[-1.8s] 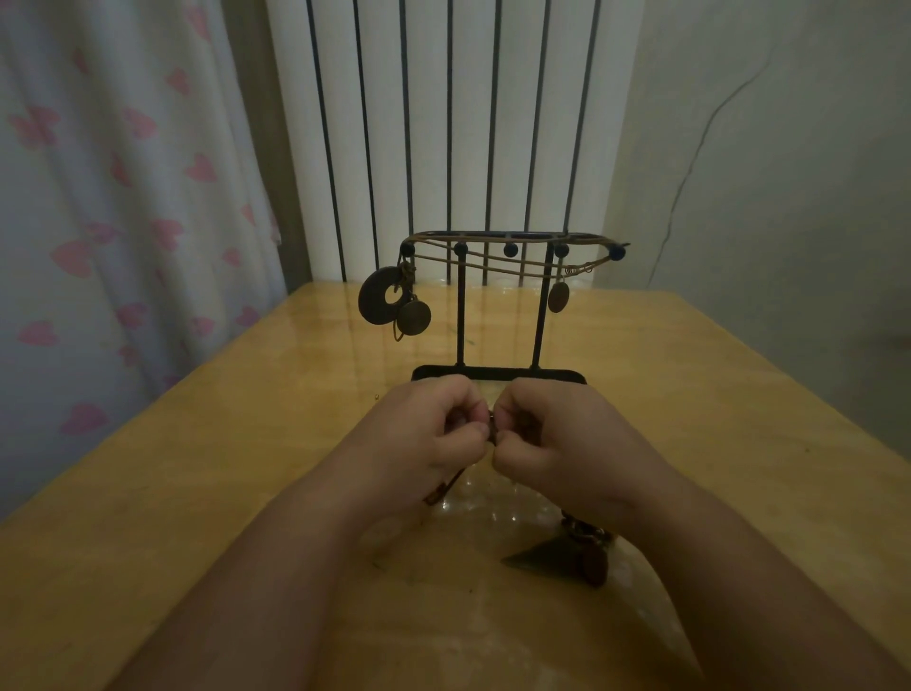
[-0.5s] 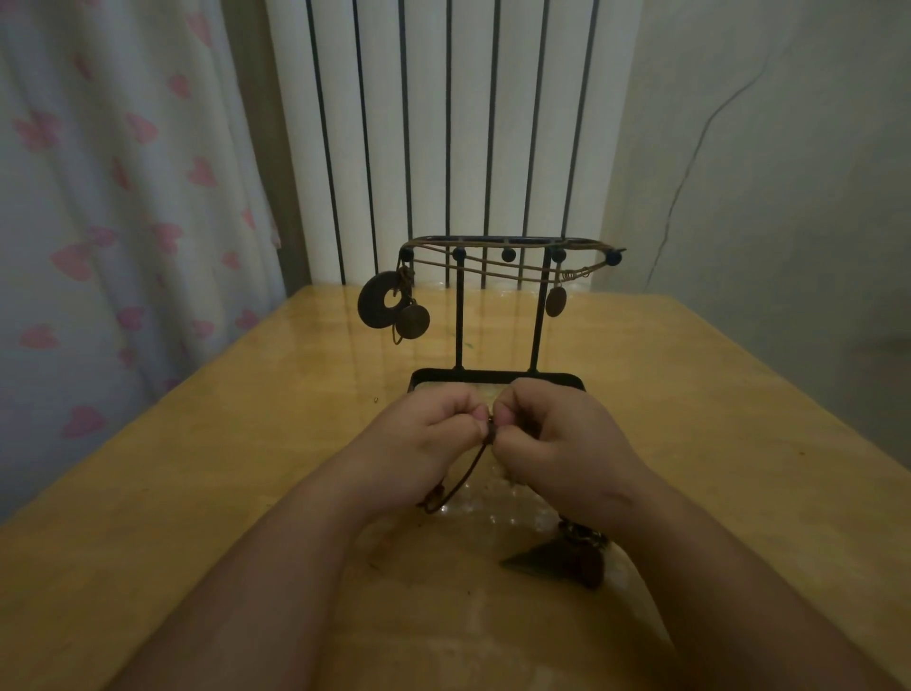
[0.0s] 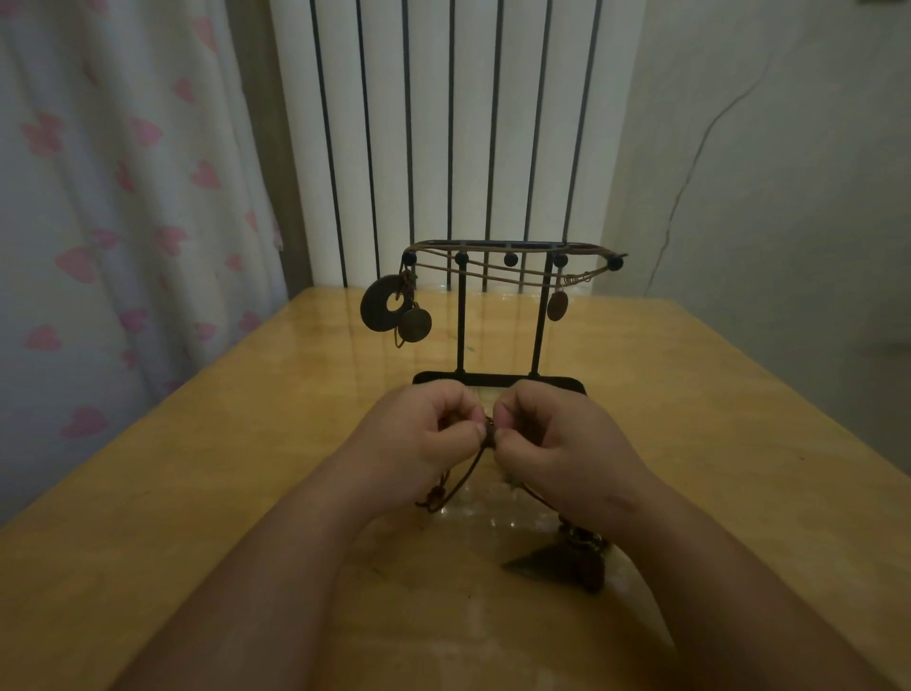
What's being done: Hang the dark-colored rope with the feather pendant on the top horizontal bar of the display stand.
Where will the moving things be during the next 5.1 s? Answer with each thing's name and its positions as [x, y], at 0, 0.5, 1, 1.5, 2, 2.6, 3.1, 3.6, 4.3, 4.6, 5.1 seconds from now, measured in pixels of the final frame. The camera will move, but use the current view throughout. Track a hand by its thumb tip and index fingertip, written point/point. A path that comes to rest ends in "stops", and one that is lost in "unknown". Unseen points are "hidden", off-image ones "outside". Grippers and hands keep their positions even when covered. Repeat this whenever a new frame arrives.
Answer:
left hand: [484, 423]/[491, 434] [484, 428]/[487, 442] [488, 435]/[493, 442] [483, 430]/[490, 441] [486, 422]/[493, 428] [489, 437]/[491, 447] [498, 434]/[506, 447] [488, 424]/[495, 444] stops
right hand: [489, 433]/[490, 437] [489, 439]/[490, 438] [480, 444]/[494, 444] [480, 434]/[489, 440] [486, 427]/[490, 434] [477, 441]/[491, 445] [471, 437]/[481, 442] [472, 428]/[478, 436] [474, 443]/[486, 447] stops

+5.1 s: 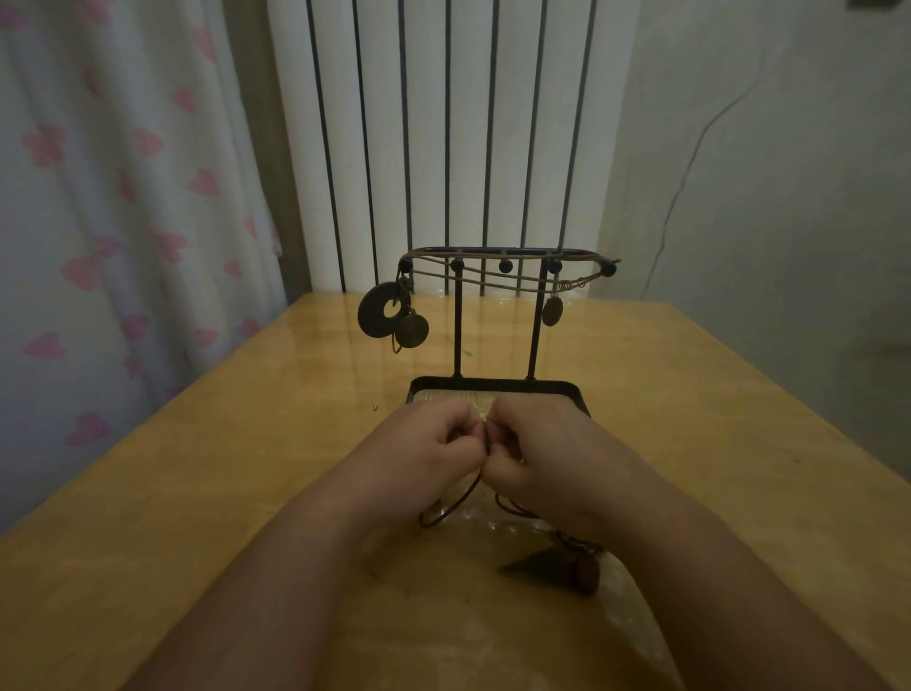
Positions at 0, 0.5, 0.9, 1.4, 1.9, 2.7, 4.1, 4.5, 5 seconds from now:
dark cord necklace with feather pendant: [571, 549] [571, 554] [554, 525] [551, 524] [550, 522] [550, 520] [551, 519] [549, 519] [521, 499]
left hand: [484, 441]/[488, 453] [485, 439]/[484, 455] [458, 419]/[469, 433] [484, 419]/[494, 421] [477, 419]/[487, 429] [466, 412]/[472, 430] [471, 413]/[486, 424] [484, 412]/[493, 412] [461, 404]/[474, 399]
right hand: [473, 445]/[485, 451] [468, 445]/[482, 447] [503, 407]/[503, 417] [485, 417]/[487, 425] [483, 427]/[483, 432] [489, 410]/[481, 413] [490, 420]/[487, 414] [495, 413]/[494, 405] [500, 408]/[496, 401]

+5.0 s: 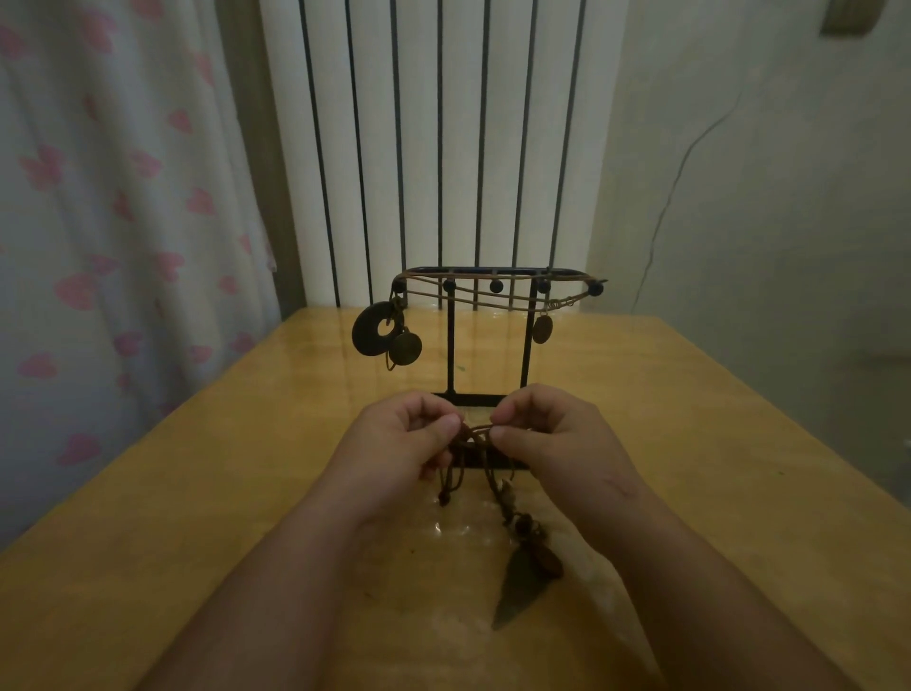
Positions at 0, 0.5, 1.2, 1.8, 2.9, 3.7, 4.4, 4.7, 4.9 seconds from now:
dark cord necklace with feather pendant: [512, 516] [477, 525] [488, 508] [461, 520] [460, 521] [462, 520] [471, 516] stops
left hand: [454, 422]/[466, 417] [444, 408]/[451, 404] [445, 419]/[470, 422] [447, 442]/[460, 462] [448, 437]/[479, 426] [471, 448]/[485, 450] [454, 437]/[472, 447] [443, 432]/[464, 433] [436, 427]/[455, 411]
right hand: [492, 426]/[487, 419] [505, 430]/[478, 406] [543, 407]/[531, 415] [506, 436]/[507, 392] [535, 370]/[510, 380] [507, 431]/[517, 371] [547, 389]/[526, 400] [556, 374]/[529, 392] [555, 371]/[526, 391]

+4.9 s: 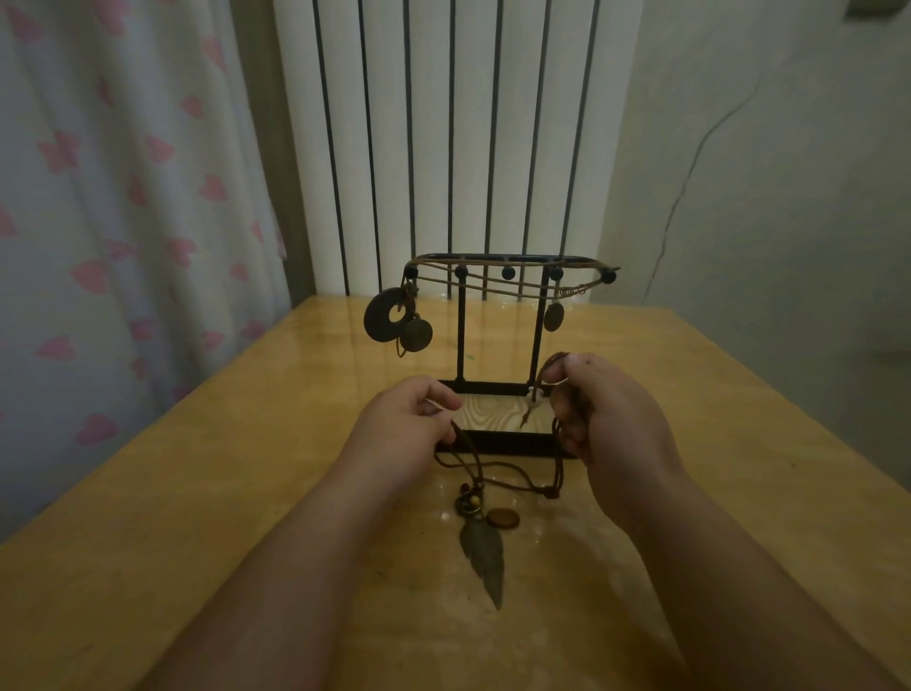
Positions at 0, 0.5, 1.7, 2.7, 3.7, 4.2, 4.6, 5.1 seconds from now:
dark cord necklace with feather pendant: [480, 500] [491, 518] [475, 494] stops
left hand: [447, 412]/[466, 397] [509, 463]/[527, 431] [469, 385]/[473, 377] [463, 386]/[471, 368] [493, 393]/[502, 395] [484, 395]/[499, 395] [483, 401]/[503, 405] [487, 399]/[502, 406]
right hand: [566, 358]/[537, 377] [556, 363]/[528, 375] [527, 398]/[509, 396] [501, 423]/[475, 415] [508, 388]/[498, 375] [495, 393]/[479, 379] [493, 394]/[484, 398] [502, 386]/[483, 403]

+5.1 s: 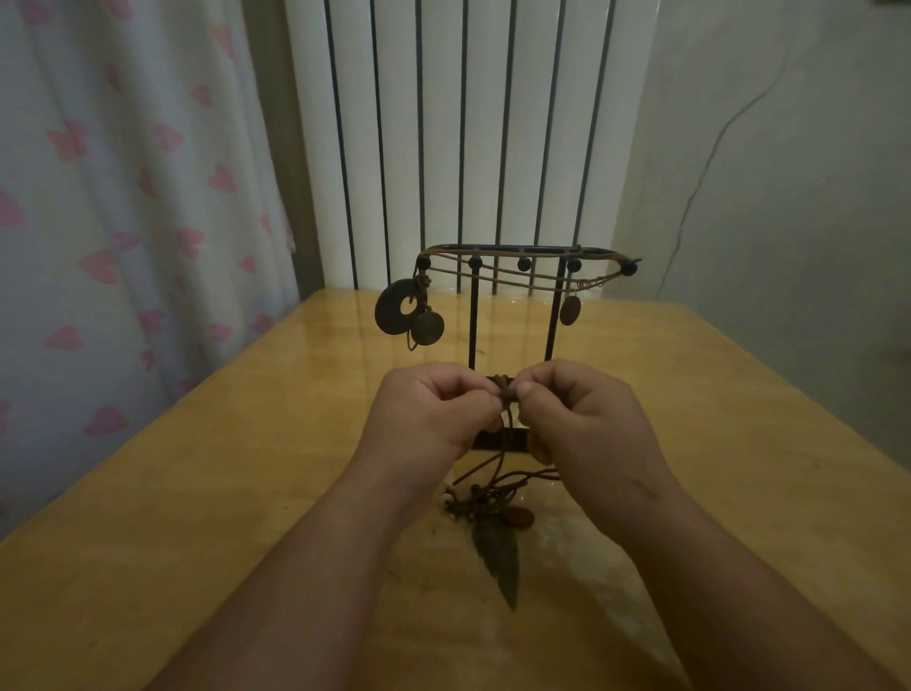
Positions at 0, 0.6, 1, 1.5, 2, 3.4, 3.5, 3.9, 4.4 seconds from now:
left hand: [503, 394]/[520, 401] [491, 376]/[510, 398] [495, 390]/[513, 395] [496, 403]/[505, 415] [498, 421]/[509, 439] [492, 398]/[507, 404] [494, 400]/[506, 411] [503, 397]/[518, 406] [492, 391]/[502, 405]
right hand: [519, 380]/[499, 398] [518, 382]/[506, 378] [512, 400]/[495, 389] [499, 421]/[483, 413] [491, 427]/[500, 429] [517, 392]/[505, 385] [515, 395]/[506, 378] [522, 377]/[505, 381] [513, 401]/[508, 391]

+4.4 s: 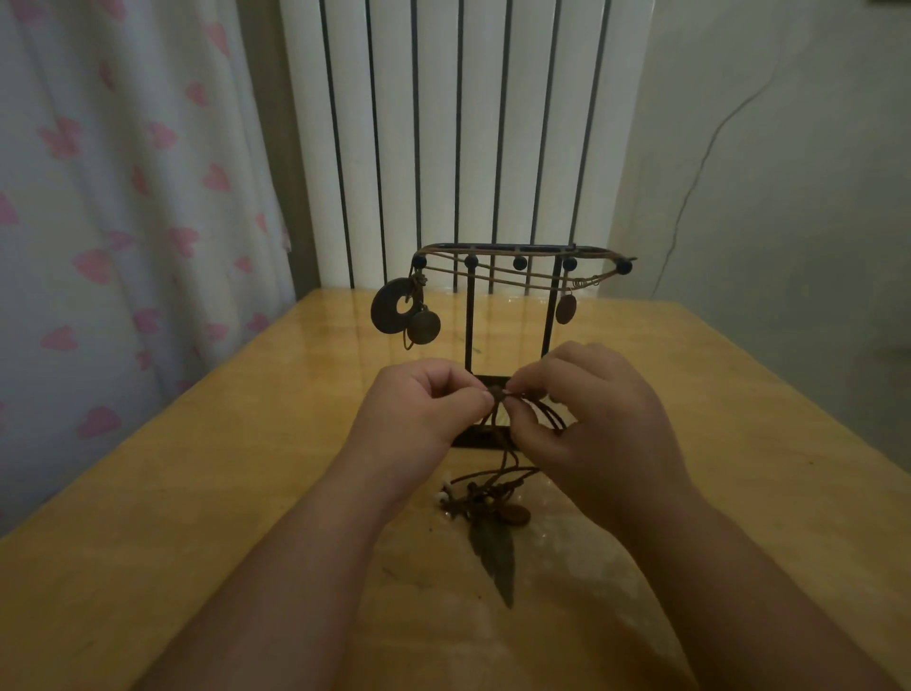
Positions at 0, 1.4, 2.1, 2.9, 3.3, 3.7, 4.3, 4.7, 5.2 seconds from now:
left hand: [488, 390]/[499, 403] [499, 409]/[507, 415] [499, 414]/[508, 423] [490, 420]/[501, 440] [494, 397]/[512, 410] [497, 399]/[506, 404] [481, 378]/[500, 392] [492, 380]/[508, 367] [484, 373]/[505, 382]
right hand: [509, 400]/[505, 389] [493, 414]/[496, 418] [492, 421]/[498, 428] [499, 420]/[497, 442] [510, 395]/[499, 416] [511, 392]/[513, 387] [514, 388]/[503, 398] [517, 385]/[506, 402] [503, 402]/[504, 392]

